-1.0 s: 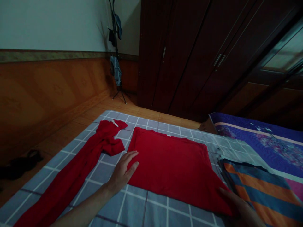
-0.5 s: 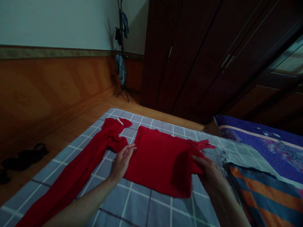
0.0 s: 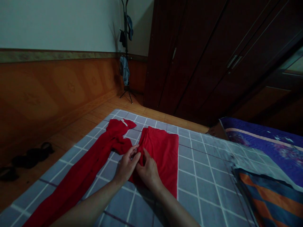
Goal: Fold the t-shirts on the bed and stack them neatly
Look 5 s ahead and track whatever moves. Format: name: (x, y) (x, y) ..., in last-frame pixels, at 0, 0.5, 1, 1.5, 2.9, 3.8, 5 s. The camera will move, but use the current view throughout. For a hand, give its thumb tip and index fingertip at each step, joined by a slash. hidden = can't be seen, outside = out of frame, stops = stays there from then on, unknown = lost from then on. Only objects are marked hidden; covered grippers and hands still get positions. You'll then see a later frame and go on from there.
plain red t-shirt: (159, 156) (157, 157) (157, 159) (159, 161) (160, 189) stops
left hand: (139, 153)/(139, 146) (136, 153)/(133, 143) (138, 160)/(138, 149) (136, 169)/(136, 157) (155, 189)/(156, 163) (158, 180)/(157, 153) (157, 171)/(156, 152)
right hand: (137, 161)/(140, 149) (155, 188)/(148, 176) (182, 192)/(176, 189) (184, 198)/(183, 203) (169, 185)/(173, 165) (157, 168)/(158, 151) (170, 185)/(174, 164)

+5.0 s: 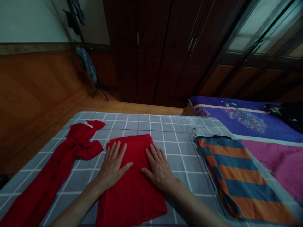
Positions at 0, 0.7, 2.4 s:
left hand: (129, 162)/(126, 145) (124, 156)/(119, 142) (116, 190)/(112, 189)
right hand: (141, 170)/(145, 150) (142, 159)/(148, 142) (147, 182)/(147, 179)

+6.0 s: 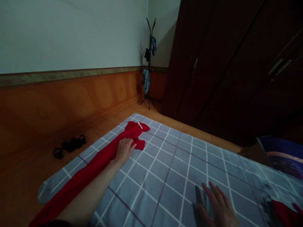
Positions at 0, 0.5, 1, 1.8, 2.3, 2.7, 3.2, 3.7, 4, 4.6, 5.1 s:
red t-shirt with printed graphic: (105, 156) (135, 171) (136, 169) (120, 157) (113, 156) (113, 159) (114, 161) (120, 181) (127, 201) (215, 188) (235, 187)
left hand: (136, 145)/(135, 145) (149, 159)/(152, 160) (134, 149)/(137, 150) (144, 164)/(148, 162) (135, 149)/(135, 135) (133, 149)/(136, 146) (140, 158)/(142, 156) (139, 218)/(141, 215) (110, 205)/(114, 199) (152, 141)/(155, 132) (182, 109)/(178, 108)
right hand: (199, 205)/(201, 186) (191, 199)/(193, 184) (191, 199)/(193, 184) (192, 201)/(192, 186) (192, 201)/(192, 185) (191, 199)/(193, 185) (191, 199)/(193, 185) (169, 194)/(170, 171) (173, 170)/(173, 173) unknown

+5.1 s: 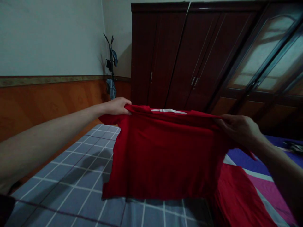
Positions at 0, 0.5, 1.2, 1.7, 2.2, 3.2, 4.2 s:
red t-shirt with printed graphic: (166, 154) (177, 111) (153, 153) (150, 170) (149, 179) (149, 169) (150, 165)
left hand: (132, 112)/(130, 111) (123, 95)/(122, 92) (102, 157)/(106, 160) (95, 180)/(106, 182) (112, 181)/(114, 182) (129, 130)/(127, 131) (130, 137)/(130, 137)
right hand: (215, 117)/(217, 120) (245, 106)/(241, 106) (208, 183)/(202, 175) (206, 214)/(197, 203) (196, 215)/(187, 207) (178, 143)/(179, 143) (177, 143)/(177, 143)

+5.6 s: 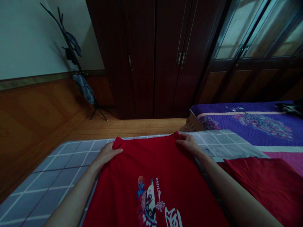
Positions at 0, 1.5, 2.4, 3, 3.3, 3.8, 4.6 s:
red t-shirt with printed graphic: (151, 195) (153, 202) (138, 204) (130, 208) (139, 213) (151, 216) outside
left hand: (122, 149)/(121, 146) (99, 187)/(99, 184) (88, 203)/(87, 207) (85, 206)/(84, 208) (87, 205)/(84, 209) (90, 202)/(86, 209) (86, 224)/(93, 198)
right hand: (177, 142)/(175, 139) (181, 137)/(180, 134) (111, 145)/(114, 139) (108, 144)/(112, 137) (101, 156)/(110, 138) (173, 151)/(178, 141) outside

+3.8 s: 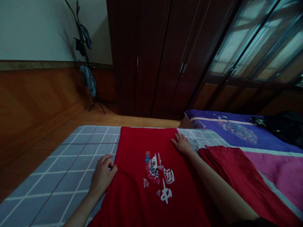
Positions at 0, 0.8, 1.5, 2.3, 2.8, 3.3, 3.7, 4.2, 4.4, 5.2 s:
red t-shirt with printed graphic: (155, 177) (156, 185) (158, 187) (157, 194) (157, 190) (157, 190) (155, 188) (153, 188) (154, 187) (152, 188)
left hand: (113, 165)/(112, 168) (115, 176)/(117, 162) outside outside outside/(69, 226) outside outside outside outside outside/(203, 198)
right hand: (171, 140)/(175, 134) (154, 223)/(148, 189) outside outside outside outside outside outside outside outside

